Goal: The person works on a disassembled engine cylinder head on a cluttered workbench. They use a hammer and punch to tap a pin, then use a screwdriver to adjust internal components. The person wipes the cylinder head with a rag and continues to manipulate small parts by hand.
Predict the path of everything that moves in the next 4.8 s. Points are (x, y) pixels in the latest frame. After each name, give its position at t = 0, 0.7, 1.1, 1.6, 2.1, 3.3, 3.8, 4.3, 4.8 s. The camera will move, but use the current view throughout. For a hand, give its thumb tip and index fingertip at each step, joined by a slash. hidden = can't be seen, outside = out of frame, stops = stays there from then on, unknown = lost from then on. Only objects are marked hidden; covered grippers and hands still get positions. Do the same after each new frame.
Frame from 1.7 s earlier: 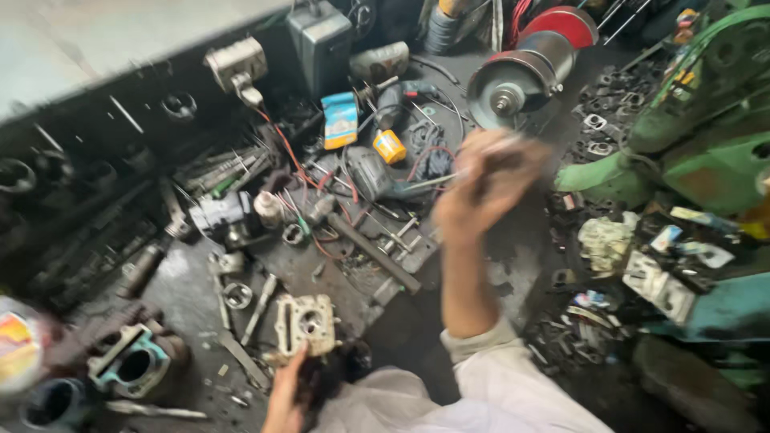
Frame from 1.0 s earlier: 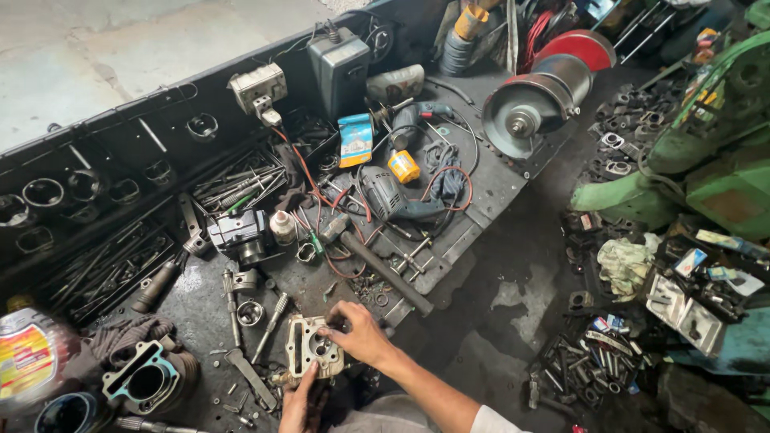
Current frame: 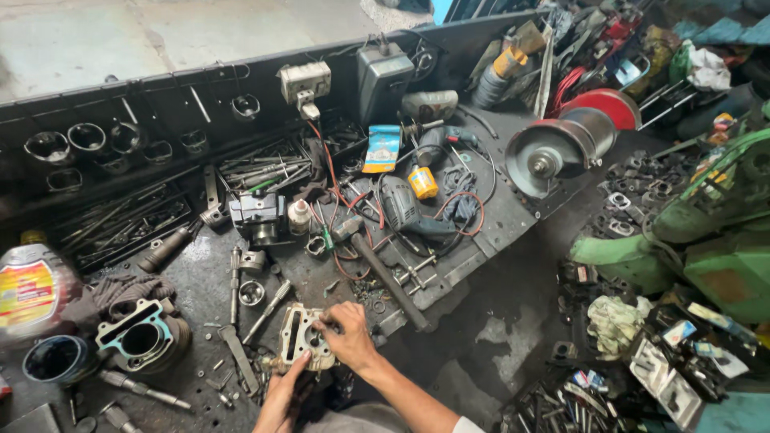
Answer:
left hand: (305, 359)/(305, 352) (305, 358)/(305, 352) (308, 357)/(297, 345) (307, 354)/(296, 349) (307, 356)/(294, 349) (306, 354)/(297, 352) (305, 354)/(290, 351) (290, 371)/(283, 360) (228, 402)/(243, 384)
right hand: (315, 325)/(325, 322) (315, 344)/(322, 336) (318, 343)/(326, 334) (322, 341)/(326, 334) (322, 355)/(316, 338) (314, 359)/(315, 343) (311, 336)/(299, 319) (409, 191)/(409, 195) (302, 191)/(289, 185)

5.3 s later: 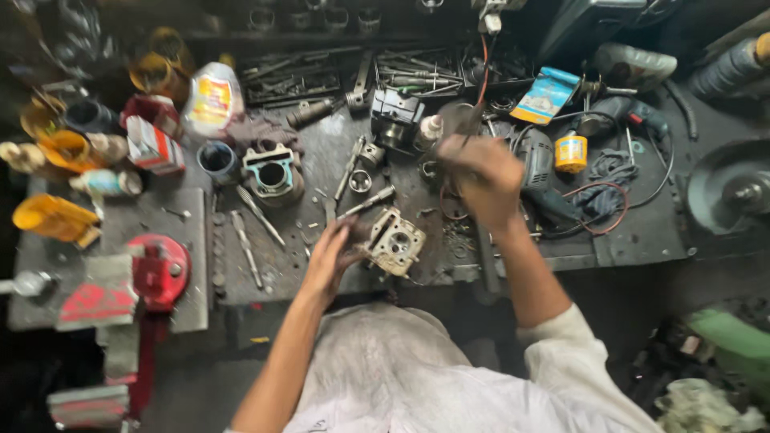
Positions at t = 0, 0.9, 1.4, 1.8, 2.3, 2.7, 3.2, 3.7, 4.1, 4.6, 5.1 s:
small metal engine valve: hidden (359, 253) (297, 289) (301, 328) (342, 342) (363, 344) (415, 318) (439, 268) (432, 245) (425, 218) (403, 240)
dark brown rag: (457, 130) (364, 280) (329, 285) (300, 287) (368, 338) (382, 313) (276, 114) (283, 102) stops
left hand: (342, 232)/(355, 221) (370, 270)/(372, 257) (330, 295)/(331, 284) (282, 304)/(287, 291) (341, 354)/(355, 348) (351, 327)/(376, 317) (343, 155)/(321, 115) (341, 256)/(338, 249) (370, 265)/(371, 263) (362, 269)/(360, 264) (376, 262)/(375, 259)
right hand: (453, 159)/(449, 151) (388, 273)/(377, 275) (339, 306)/(319, 308) (319, 355)/(324, 349) (348, 383)/(336, 382) (370, 371)/(357, 371) (413, 343)/(411, 333) (433, 275)/(434, 262) (410, 248)/(408, 231) (420, 227)/(431, 227) (401, 238)/(410, 236)

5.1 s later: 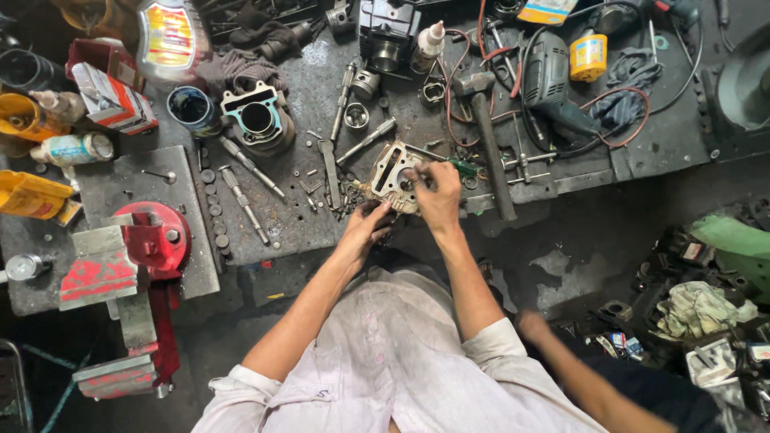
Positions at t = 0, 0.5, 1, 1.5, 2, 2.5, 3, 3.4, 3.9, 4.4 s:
left hand: (386, 203)/(383, 201) (390, 199)/(388, 194) (388, 199)/(385, 193) (390, 199)/(388, 193) (395, 196)/(390, 194) (395, 196)/(388, 191) (395, 196)/(386, 189) (395, 197)/(383, 189) (395, 196)/(389, 185) (392, 210)/(382, 199)
right hand: (410, 174)/(419, 170) (402, 199)/(406, 181) (401, 196)/(405, 186) (402, 193)/(407, 185) (406, 193)/(409, 184) (405, 192)/(411, 186) (405, 191)/(411, 184) (406, 191)/(412, 185) (400, 187)/(408, 178) (662, 126)/(677, 109)

